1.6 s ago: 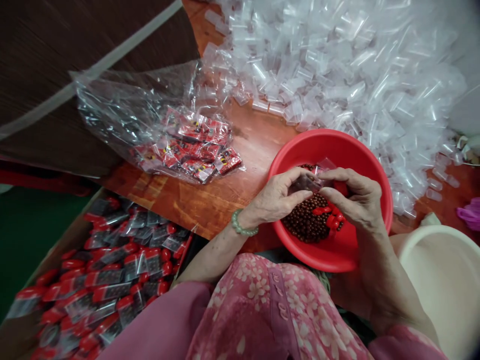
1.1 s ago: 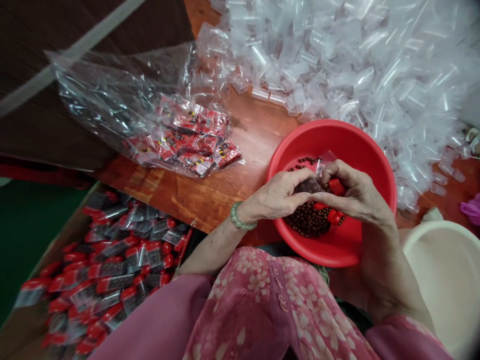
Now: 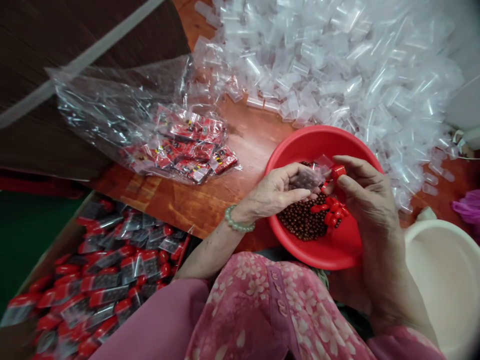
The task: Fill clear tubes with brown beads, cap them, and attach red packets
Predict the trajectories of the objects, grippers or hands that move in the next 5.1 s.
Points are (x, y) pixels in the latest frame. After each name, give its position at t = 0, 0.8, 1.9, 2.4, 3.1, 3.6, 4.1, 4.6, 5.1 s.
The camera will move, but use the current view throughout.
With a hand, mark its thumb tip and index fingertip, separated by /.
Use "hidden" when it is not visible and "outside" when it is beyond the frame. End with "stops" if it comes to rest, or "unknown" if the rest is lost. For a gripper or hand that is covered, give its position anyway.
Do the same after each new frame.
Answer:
red tube cap: (338, 172) (328, 179) (326, 175) (325, 179) (324, 184) (321, 183) (318, 182) (318, 178) (322, 178)
left hand: (317, 196)/(319, 180) (312, 187)/(317, 179) (313, 193)/(317, 189) (313, 194)/(316, 193) (324, 196)/(315, 194) (315, 195)/(312, 194) (315, 196)/(315, 193) (315, 187)/(310, 189) (326, 190)/(317, 192)
right hand: (335, 177)/(334, 161) (331, 188)/(324, 174) (313, 176)/(316, 161) (309, 180)/(307, 161) (305, 194)/(315, 170) (318, 190)/(312, 165) (318, 188)/(310, 165) (291, 201)/(315, 156) (298, 201)/(318, 160)

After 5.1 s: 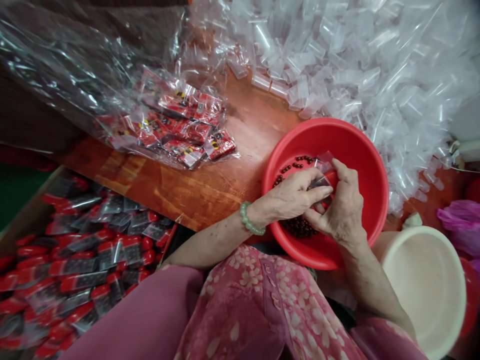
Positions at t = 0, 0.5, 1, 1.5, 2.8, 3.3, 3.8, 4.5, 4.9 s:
clear tube of brown beads: (319, 183) (326, 199) (318, 205) (316, 197) (319, 201) (320, 201) (321, 196) (319, 193) (330, 214)
red tube cap: (331, 178) (336, 192) (332, 195) (321, 186) (330, 196) (329, 194) (326, 188) (322, 183) (326, 191)
left hand: (332, 191)/(323, 192) (340, 206)/(334, 205) (334, 208)/(324, 207) (319, 200)/(315, 200) (324, 208)/(319, 203) (323, 205)/(320, 201) (331, 200)/(325, 203) (338, 195)/(325, 199) (355, 266)/(354, 178)
right hand: (300, 199)/(330, 158) (308, 213)/(331, 178) (313, 211)/(339, 183) (306, 212)/(331, 175) (327, 205)/(325, 190) (326, 205)/(328, 185) (306, 211)/(332, 174) (302, 213)/(324, 172) (317, 227)/(332, 182)

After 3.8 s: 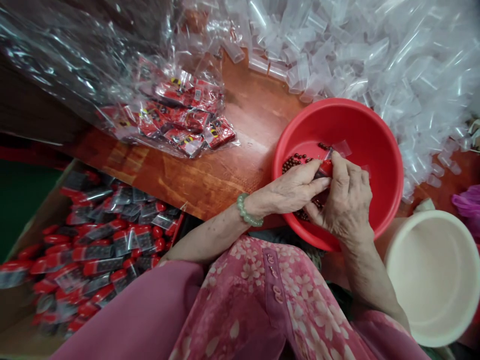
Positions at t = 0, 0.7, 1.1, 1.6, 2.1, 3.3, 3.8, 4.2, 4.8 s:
red plastic basin: (337, 174) (337, 174) (337, 174) (337, 174) (337, 174) (337, 174) (337, 174) (337, 174) (325, 181)
clear tube of brown beads: (320, 176) (318, 173) (329, 192) (320, 196) (315, 186) (316, 193) hidden hidden hidden
red tube cap: (326, 167) (321, 163) (325, 169) (332, 179) (325, 169) (328, 181) hidden hidden hidden
clear tube for brown beads: hidden hidden hidden hidden hidden hidden (339, 155) (339, 155) (326, 153)
left hand: (331, 180)/(325, 183) (339, 173)/(325, 180) (356, 243)/(355, 152) (351, 223)/(358, 164) (323, 168)/(337, 168) (327, 217)/(337, 197) unknown
right hand: (306, 193)/(331, 150) (301, 194)/(323, 151) (316, 206)/(331, 159) (317, 210)/(325, 162) (306, 192)/(332, 146) (302, 226)/(348, 158) (343, 174)/(340, 166) (334, 174)/(334, 174) (322, 166)/(329, 153)

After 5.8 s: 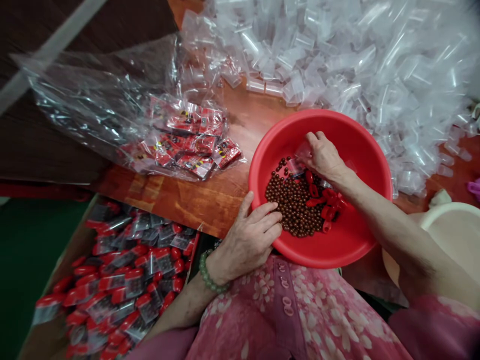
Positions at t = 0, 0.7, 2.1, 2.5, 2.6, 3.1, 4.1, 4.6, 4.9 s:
clear tube for brown beads: (303, 154) (289, 170) (298, 204) (283, 181) (282, 177) (283, 178) (283, 180) (286, 178) (279, 173)
left hand: (274, 232)/(280, 230) (271, 231)/(281, 231) (302, 212)/(300, 193) (289, 187)/(283, 175) (289, 188)/(282, 172) (293, 192)/(286, 171) (293, 191)/(295, 183) (294, 188)/(292, 181) (289, 181)/(295, 170)
right hand: (300, 159)/(301, 143) (284, 165)/(289, 152) (307, 201)/(294, 202) (282, 199)/(277, 198) (282, 198)/(277, 199) (286, 197)/(280, 199) (311, 212)/(300, 151) unknown

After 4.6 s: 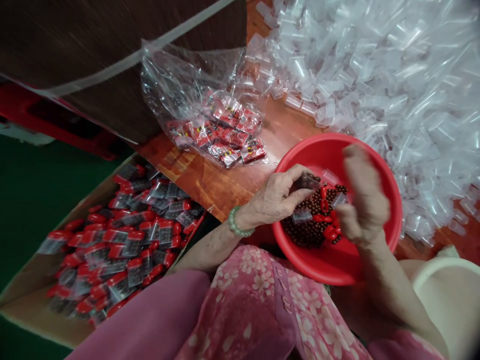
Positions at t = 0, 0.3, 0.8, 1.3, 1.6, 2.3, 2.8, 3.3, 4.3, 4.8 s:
clear tube for brown beads: (307, 182) (303, 175) (304, 175) (305, 178) (306, 182) (311, 193) (313, 193) (314, 195) (322, 203) (321, 199)
red tube cap: hidden hidden hidden hidden hidden hidden hidden hidden (341, 189) (331, 189)
empty clear plastic tube: (302, 215) (302, 215) (301, 212) (346, 179) (341, 186) (302, 216) (302, 216) (302, 216) hidden hidden
left hand: (312, 192)/(311, 187) (311, 184)/(317, 178) (307, 175)/(316, 173) (313, 185)/(317, 177) (312, 188)/(318, 181) (311, 202)/(319, 195) (312, 202)/(321, 194) (311, 202)/(321, 194) (328, 210)/(334, 200) (327, 207)/(332, 198)

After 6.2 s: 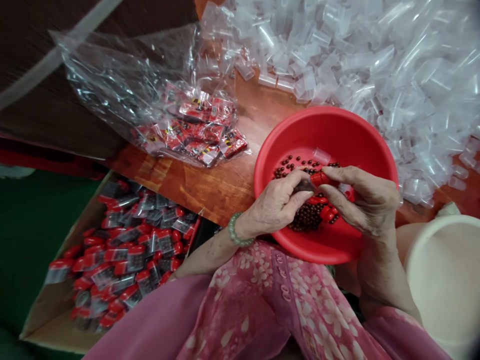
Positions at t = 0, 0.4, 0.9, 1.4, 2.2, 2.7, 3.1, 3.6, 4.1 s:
clear tube for brown beads: (305, 187) (305, 186) (304, 182) (307, 181) (305, 179) (308, 183) (306, 182) (301, 182) (107, 257)
red tube cap: (319, 178) (315, 177) (310, 172) (317, 175) (311, 171) (312, 174) (308, 172) (301, 171) (111, 244)
right hand: (320, 188)/(315, 174) (305, 207)/(311, 169) (293, 200)/(306, 159) (317, 185)/(315, 165) (291, 205)/(310, 157) (293, 203)/(308, 161) (289, 203)/(306, 158) (287, 202)/(298, 160) (315, 189)/(312, 182)

